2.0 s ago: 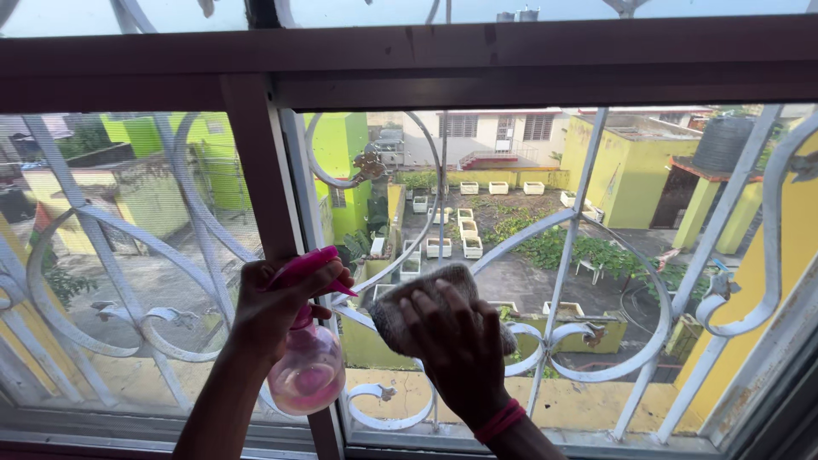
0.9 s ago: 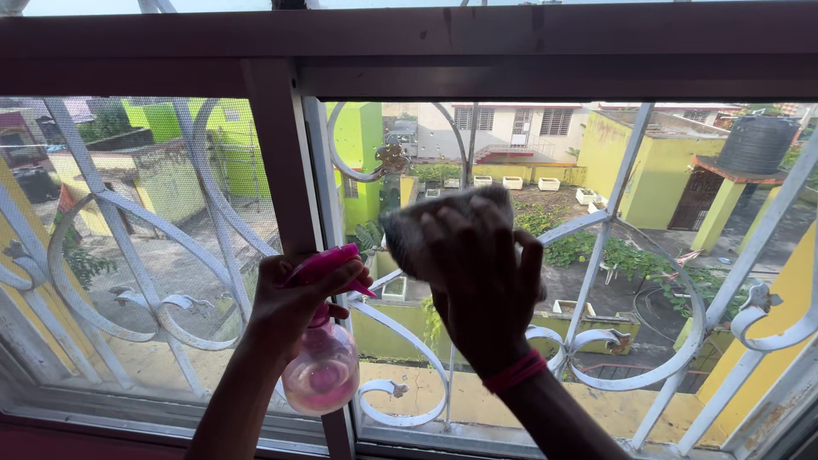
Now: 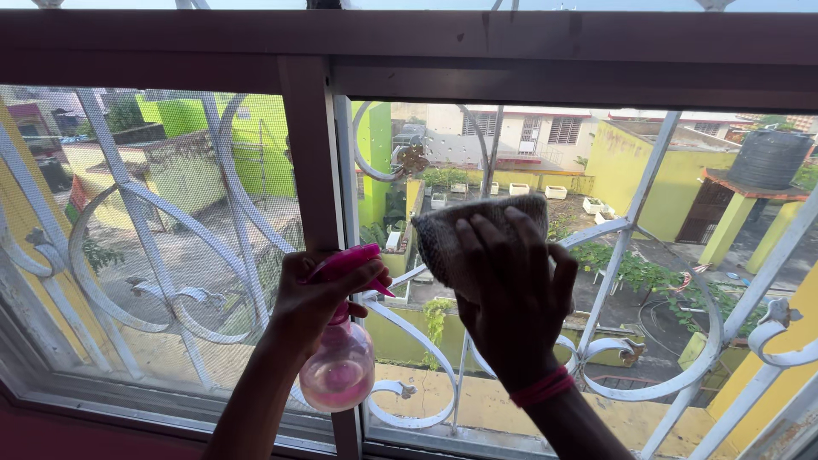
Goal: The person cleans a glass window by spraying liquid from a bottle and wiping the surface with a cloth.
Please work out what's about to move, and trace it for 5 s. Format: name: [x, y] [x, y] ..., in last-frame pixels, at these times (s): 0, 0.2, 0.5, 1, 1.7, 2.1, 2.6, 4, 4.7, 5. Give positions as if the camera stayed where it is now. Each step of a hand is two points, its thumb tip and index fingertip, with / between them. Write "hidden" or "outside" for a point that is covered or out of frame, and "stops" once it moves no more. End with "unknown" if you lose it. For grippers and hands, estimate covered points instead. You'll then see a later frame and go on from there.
gray cleaning cloth: [481, 243] [471, 281] [468, 304] [481, 229] [459, 304] [468, 197] [466, 249] [472, 299] [480, 302] [477, 307]
right hand: [460, 261]/[464, 222] [448, 303]/[455, 258] [447, 340]/[464, 297] [462, 267]/[474, 230] [445, 325]/[445, 287] [441, 215]/[443, 180] [442, 266]/[450, 230] [448, 328]/[473, 299] [478, 341]/[505, 298] [456, 360]/[481, 313]

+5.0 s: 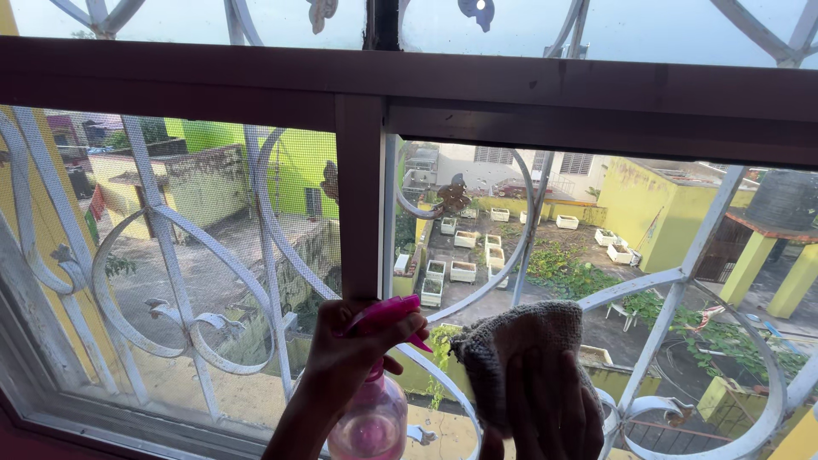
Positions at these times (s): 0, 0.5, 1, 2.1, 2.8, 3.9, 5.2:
pink spray bottle: [372, 386] [368, 388] [365, 392] [369, 402] [364, 402] [373, 402] [375, 394]
gray cleaning cloth: [521, 360] [511, 363] [498, 389] [482, 444] outside outside [483, 423]
right hand: [497, 418]/[525, 367] [461, 374]/[476, 339] [463, 391]/[467, 365] [458, 445]/[457, 431] outside/[437, 453] outside/[473, 458] [460, 412]/[453, 397]

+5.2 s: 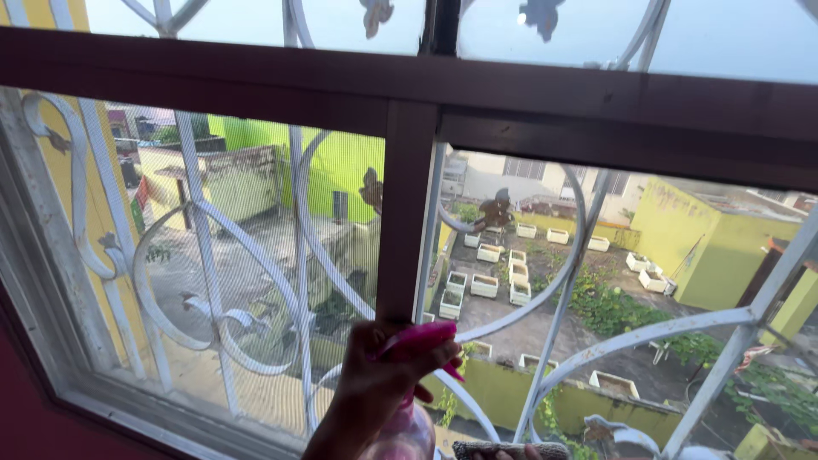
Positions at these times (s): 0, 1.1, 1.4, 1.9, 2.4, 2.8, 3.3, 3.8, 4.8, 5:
pink spray bottle: [404, 411] [412, 373] [416, 370] [413, 373] [414, 389] [410, 393] [412, 395] [411, 404] [411, 419] [408, 425]
gray cleaning cloth: [511, 452] [565, 263] [545, 326] [544, 228] [531, 233] [523, 281] [553, 302] [539, 357] [540, 292] [546, 333]
left hand: [453, 348]/[451, 342] [453, 350]/[451, 337] [457, 353]/[454, 342] [457, 348]/[450, 345] [453, 350]/[450, 342] [450, 352]/[451, 341] [453, 356]/[450, 350] [448, 363]/[417, 347] [448, 377]/[439, 361] [449, 381]/[443, 363]
right hand: [486, 437]/[480, 421] [513, 276]/[505, 232] [493, 338]/[494, 300] [488, 243]/[469, 206] [478, 244]/[457, 211] [474, 293]/[467, 262] [504, 301]/[495, 268] [483, 358]/[480, 333] [496, 305]/[483, 278] [496, 340]/[485, 310]

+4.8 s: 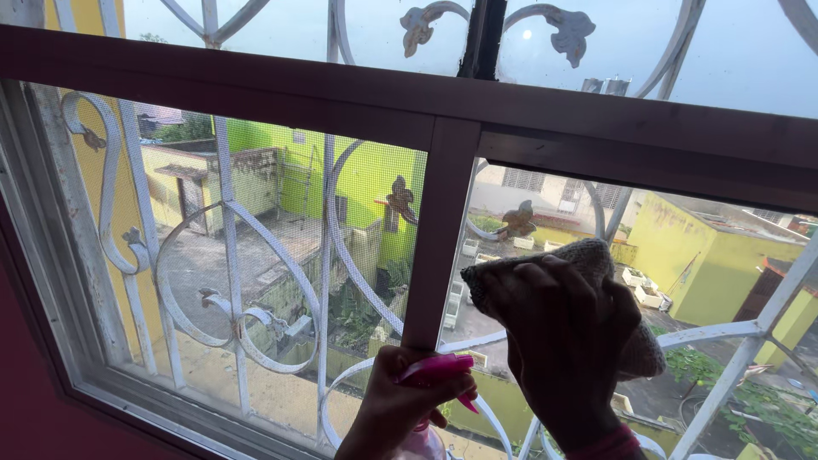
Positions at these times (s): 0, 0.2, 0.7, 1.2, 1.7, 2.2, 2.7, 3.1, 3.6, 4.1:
pink spray bottle: [424, 422] [422, 427] [416, 433] [412, 432] [418, 412] [417, 401] [420, 401] [415, 406] [411, 413] [407, 417]
gray cleaning cloth: [555, 302] [560, 341] [555, 393] [535, 419] [513, 443] [529, 409] [549, 366] [516, 418] [507, 424] [546, 399]
left hand: [462, 381]/[452, 365] [463, 385]/[456, 367] [460, 393]/[453, 383] [451, 393]/[430, 379] [456, 399]/[453, 391] [450, 398]/[448, 387] [448, 403]/[449, 382] [448, 409]/[442, 397] [445, 407]/[443, 393] [441, 408]/[438, 396]
right hand: [511, 313]/[501, 286] [510, 347]/[501, 317] [512, 388]/[500, 365] [503, 414]/[494, 402] [466, 431]/[458, 416] [471, 424]/[462, 406] [509, 387]/[511, 354] [473, 414]/[470, 397] [466, 422]/[466, 408] [498, 412]/[506, 381]

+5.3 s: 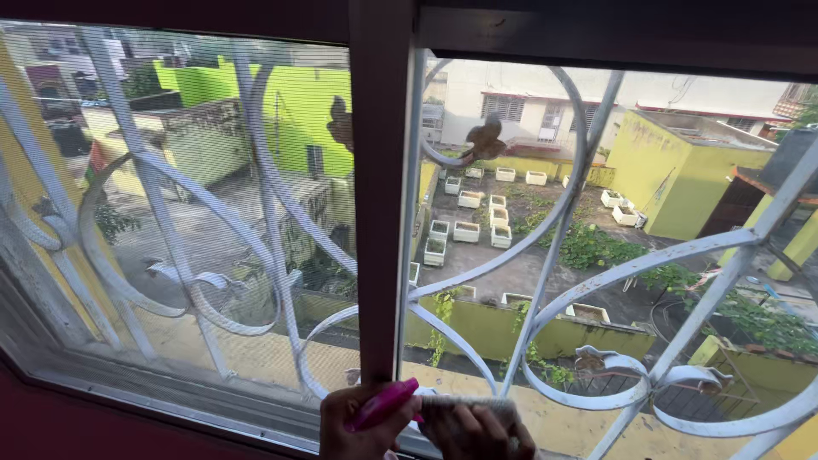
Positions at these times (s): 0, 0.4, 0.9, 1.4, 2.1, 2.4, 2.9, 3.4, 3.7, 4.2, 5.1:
pink spray bottle: [385, 414] [382, 416] [382, 430] [388, 432] [387, 426] [388, 433] [389, 431] [390, 426] [394, 430] [388, 434] outside
gray cleaning cloth: [468, 424] [500, 373] [460, 418] [484, 349] [474, 353] [452, 418] [447, 442] [481, 391] [469, 434] [471, 445] [498, 445]
left hand: [415, 402]/[410, 386] [409, 401]/[387, 395] [406, 425]/[399, 403] [413, 425]/[406, 407] [380, 416]/[402, 409] [411, 430]/[403, 411] [408, 429]/[402, 414] [403, 421]/[404, 411] [413, 430]/[406, 416] [413, 426]/[404, 414] [415, 459]/[407, 446]
right hand: [444, 412]/[446, 397] [445, 385]/[451, 364] [436, 418]/[428, 397] [440, 376]/[434, 345] [433, 375]/[429, 332] [427, 422]/[418, 396] [410, 437]/[401, 414] [445, 419]/[446, 382] [433, 435]/[439, 417] [442, 443]/[443, 427] [473, 456]/[467, 423]

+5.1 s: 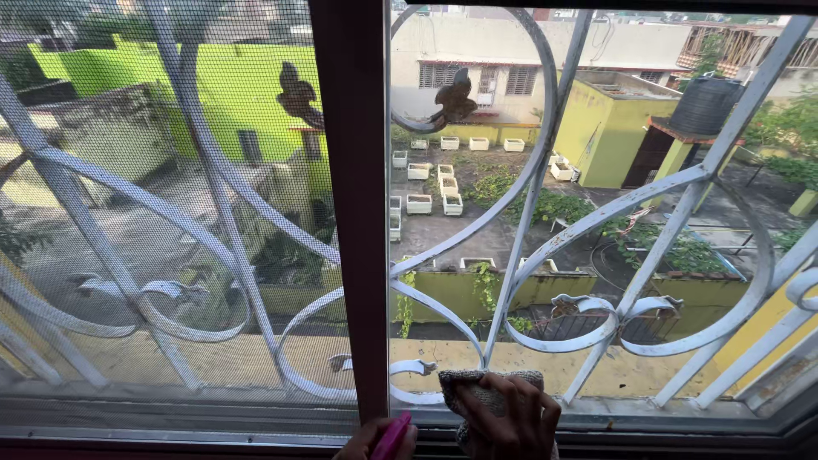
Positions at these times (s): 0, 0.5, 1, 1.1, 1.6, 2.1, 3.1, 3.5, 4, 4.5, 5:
pink spray bottle: [391, 437] [390, 458] outside outside outside outside outside outside outside outside [370, 453]
gray cleaning cloth: [492, 402] [519, 441] [532, 458] outside outside outside outside [460, 394] [437, 433] [439, 392] [444, 421]
left hand: [407, 431]/[398, 420] [408, 440]/[395, 432] [404, 446]/[394, 445] [404, 449]/[393, 450] [402, 453]/[392, 455] outside outside outside [385, 451]/[370, 449] [391, 447]/[380, 446] [387, 441]/[375, 438]
right hand: [469, 418]/[461, 388] outside/[493, 422] outside/[500, 444] outside/[502, 447] outside/[505, 455] outside outside/[474, 450] [431, 426]/[440, 378] [411, 444]/[401, 422] [415, 414]/[408, 382] [420, 433]/[416, 404]

